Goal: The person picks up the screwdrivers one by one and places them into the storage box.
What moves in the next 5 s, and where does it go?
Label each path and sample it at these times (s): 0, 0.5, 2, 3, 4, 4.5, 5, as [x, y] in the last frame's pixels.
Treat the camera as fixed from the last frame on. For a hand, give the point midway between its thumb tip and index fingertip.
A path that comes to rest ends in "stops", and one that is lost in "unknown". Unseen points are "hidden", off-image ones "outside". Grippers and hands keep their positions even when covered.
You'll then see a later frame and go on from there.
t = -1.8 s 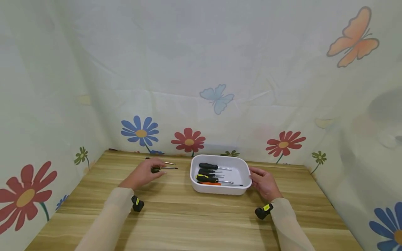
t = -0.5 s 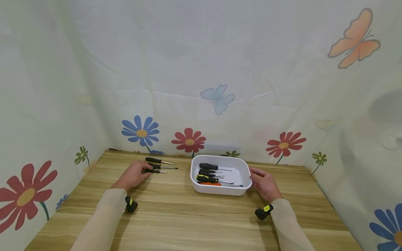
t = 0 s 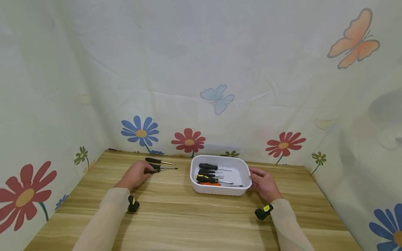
small black screwdriver: [156, 171] [156, 172] [157, 173] [163, 169] [184, 160] [195, 161] [202, 162]
left hand: [150, 172] [151, 172] [150, 173] [157, 169] [177, 159] [186, 159] [194, 161]

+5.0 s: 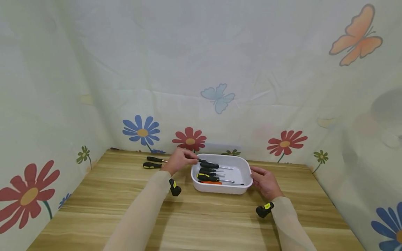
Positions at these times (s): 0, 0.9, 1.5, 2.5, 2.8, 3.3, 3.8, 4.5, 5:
small black screwdriver: [203, 161] [210, 166] [211, 169] [211, 171] [210, 171] hidden hidden hidden hidden
left hand: [195, 160] [204, 163] [203, 166] [203, 167] [204, 168] [205, 164] [195, 161] [170, 162] [157, 163]

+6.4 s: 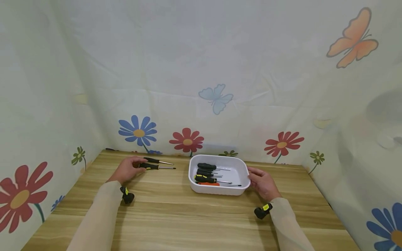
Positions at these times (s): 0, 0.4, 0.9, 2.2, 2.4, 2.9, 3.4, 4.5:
black and yellow screwdriver: [157, 167] [157, 167] [157, 166] [162, 161] [164, 160] [174, 160] [188, 160] [205, 163]
left hand: [145, 164] [145, 164] [146, 165] [150, 161] [151, 159] [161, 159] [175, 159] [192, 160]

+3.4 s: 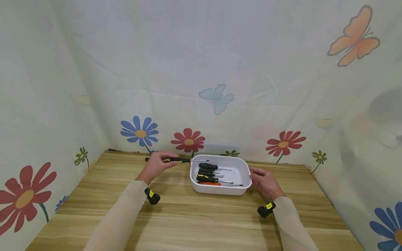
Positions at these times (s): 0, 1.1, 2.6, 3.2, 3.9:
black and yellow screwdriver: [189, 160] [206, 163] [215, 168] stops
left hand: [176, 159] [194, 160] [205, 165] stops

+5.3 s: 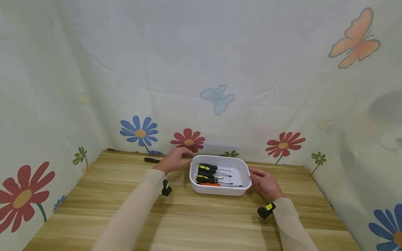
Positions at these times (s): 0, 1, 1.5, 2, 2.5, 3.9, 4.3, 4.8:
slim black screwdriver: [156, 161] [156, 161] [159, 162] [159, 162] [159, 162] [161, 159] [165, 156] [175, 155]
left hand: [190, 158] [162, 157] [155, 158] [152, 158] [152, 159] [154, 159] [157, 156] [167, 155]

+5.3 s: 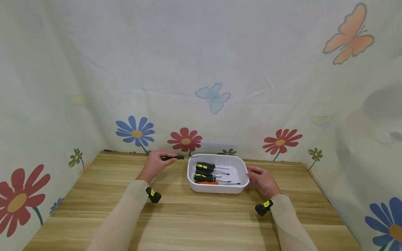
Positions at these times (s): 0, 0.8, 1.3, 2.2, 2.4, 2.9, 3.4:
slim black screwdriver: [183, 158] [198, 159] [204, 162] [209, 170] [209, 170] stops
left hand: [174, 156] [188, 157] [194, 161] [199, 167] [200, 167] stops

